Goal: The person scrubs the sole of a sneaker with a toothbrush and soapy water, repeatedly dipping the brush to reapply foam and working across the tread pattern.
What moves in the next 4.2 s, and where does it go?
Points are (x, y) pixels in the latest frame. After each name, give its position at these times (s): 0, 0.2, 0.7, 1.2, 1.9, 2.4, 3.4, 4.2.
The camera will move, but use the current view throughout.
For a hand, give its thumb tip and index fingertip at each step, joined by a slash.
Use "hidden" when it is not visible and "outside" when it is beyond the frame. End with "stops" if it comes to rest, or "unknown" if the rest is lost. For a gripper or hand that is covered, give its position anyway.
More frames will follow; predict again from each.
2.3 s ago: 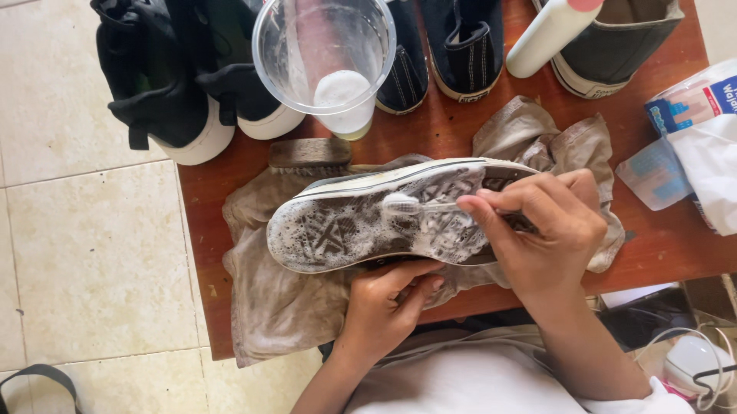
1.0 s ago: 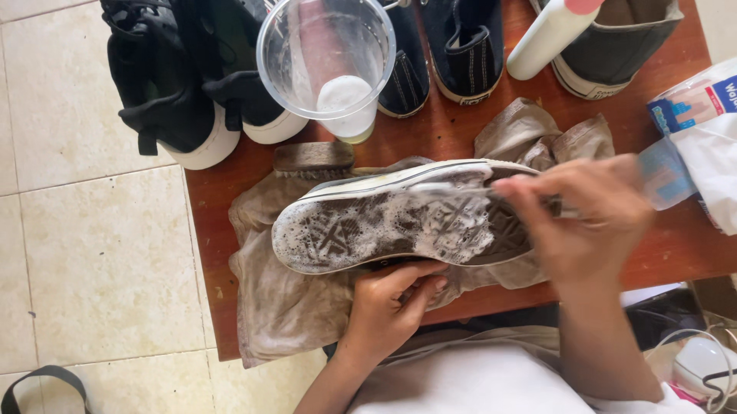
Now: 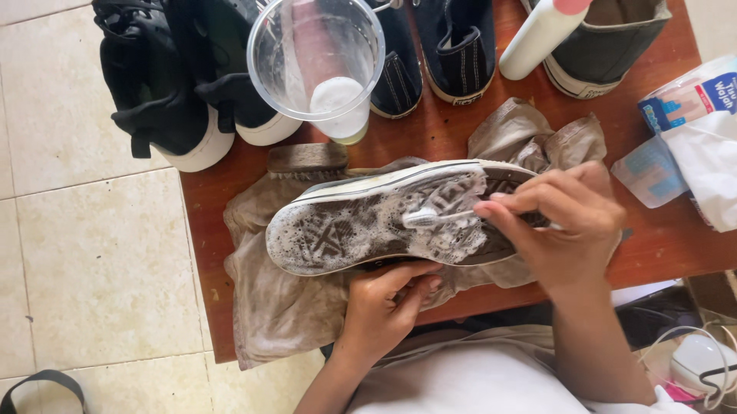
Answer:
clear plastic toothbrush: (484, 212) (546, 190) (528, 227) (518, 238) (493, 233) (535, 237) (512, 241) (514, 247)
right hand: (473, 199)/(499, 211) (546, 171)/(562, 186) (526, 213)/(546, 228) (506, 224)/(533, 229) (479, 219)/(509, 226) (528, 223)/(557, 234) (502, 231)/(528, 238) (499, 239)/(528, 244)

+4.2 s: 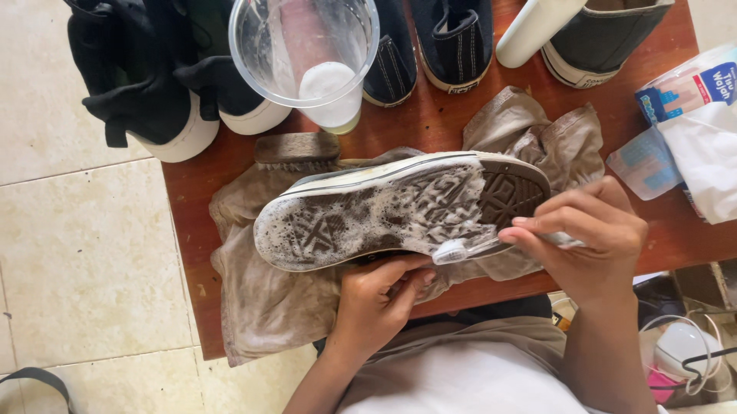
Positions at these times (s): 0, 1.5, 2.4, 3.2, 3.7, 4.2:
clear plastic toothbrush: (510, 238) (545, 221) (527, 226) (520, 237) (529, 234) (564, 220)
right hand: (495, 230)/(524, 235) (538, 209)/(567, 214) (515, 213)/(542, 223) (509, 227)/(536, 230) (519, 226)/(545, 228) (553, 210)/(580, 215)

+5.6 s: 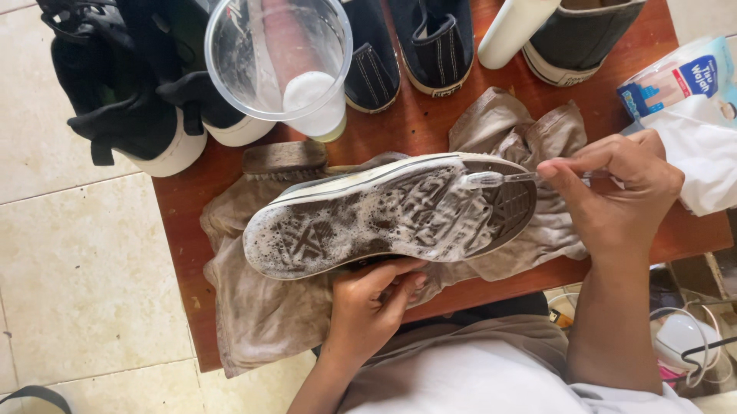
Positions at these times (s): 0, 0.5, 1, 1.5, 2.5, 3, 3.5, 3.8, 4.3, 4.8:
clear plastic toothbrush: (539, 176) (506, 210) (551, 160) (517, 184) (524, 190) (536, 182) (540, 177) (532, 182) (530, 182) (538, 172)
right hand: (539, 159)/(560, 165) (495, 198)/(523, 206) (554, 149)/(576, 155) (516, 172)/(535, 178) (520, 176)/(537, 186) (533, 171)/(552, 185) (537, 170)/(555, 174) (531, 172)/(546, 179) (528, 172)/(541, 178) (537, 160)/(552, 173)

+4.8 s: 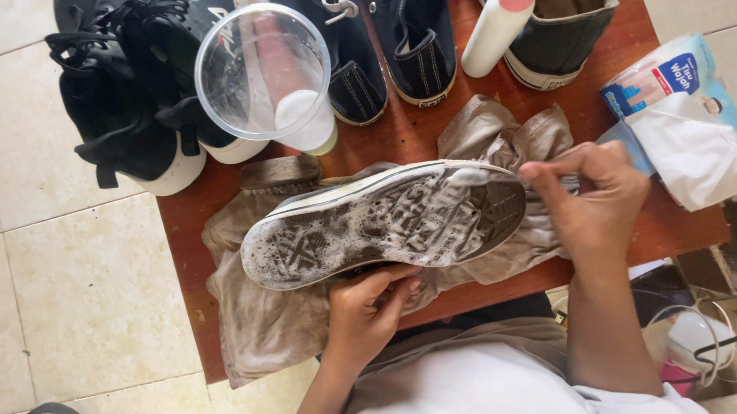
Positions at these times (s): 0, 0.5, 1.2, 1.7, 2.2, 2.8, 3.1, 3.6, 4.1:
clear plastic toothbrush: (525, 177) (507, 197) (510, 200) (543, 179) (504, 181) (410, 72) (373, 102) (355, 162) (367, 134)
clear plastic cup of soapy water: (273, 82) (273, 82) (273, 82) (273, 82) (273, 82) (273, 82) (296, 107) (334, 158) (322, 134)
left hand: (411, 282)/(416, 271) (413, 280)/(418, 272) (413, 281)/(417, 270) (414, 281)/(418, 268) (423, 293)/(425, 282) (336, 187)/(298, 137) (332, 205)/(315, 168) (341, 248)/(337, 227) (335, 238)/(324, 202)
right hand: (523, 166)/(540, 177) (503, 187)/(518, 193) (508, 190)/(523, 194) (545, 164)/(558, 181) (506, 159)/(525, 171) (447, 74)/(442, 45) (387, 103)/(379, 87) (349, 137)/(328, 149) (373, 135)/(359, 127)

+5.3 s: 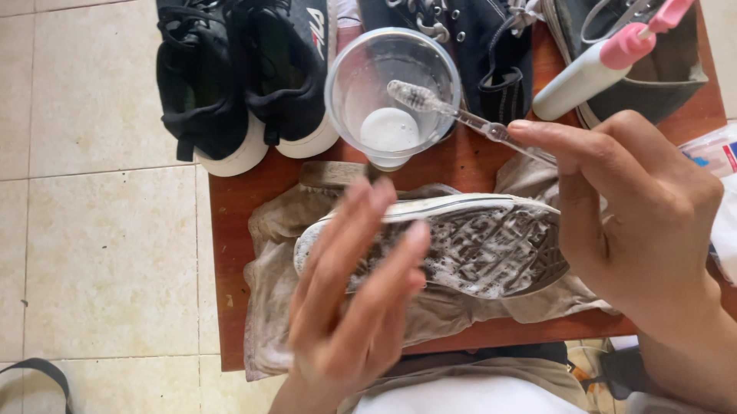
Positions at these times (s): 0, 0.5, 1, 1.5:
clear plastic toothbrush: (493, 131) (610, 248) (552, 280) (583, 264)
left hand: (415, 260)/(417, 231) (499, 347)/(503, 338) (493, 329)/(488, 312) (490, 332)/(491, 305)
right hand: (580, 144)/(523, 127) (634, 250)/(623, 244) (546, 272)/(574, 269) (587, 250)/(610, 255)

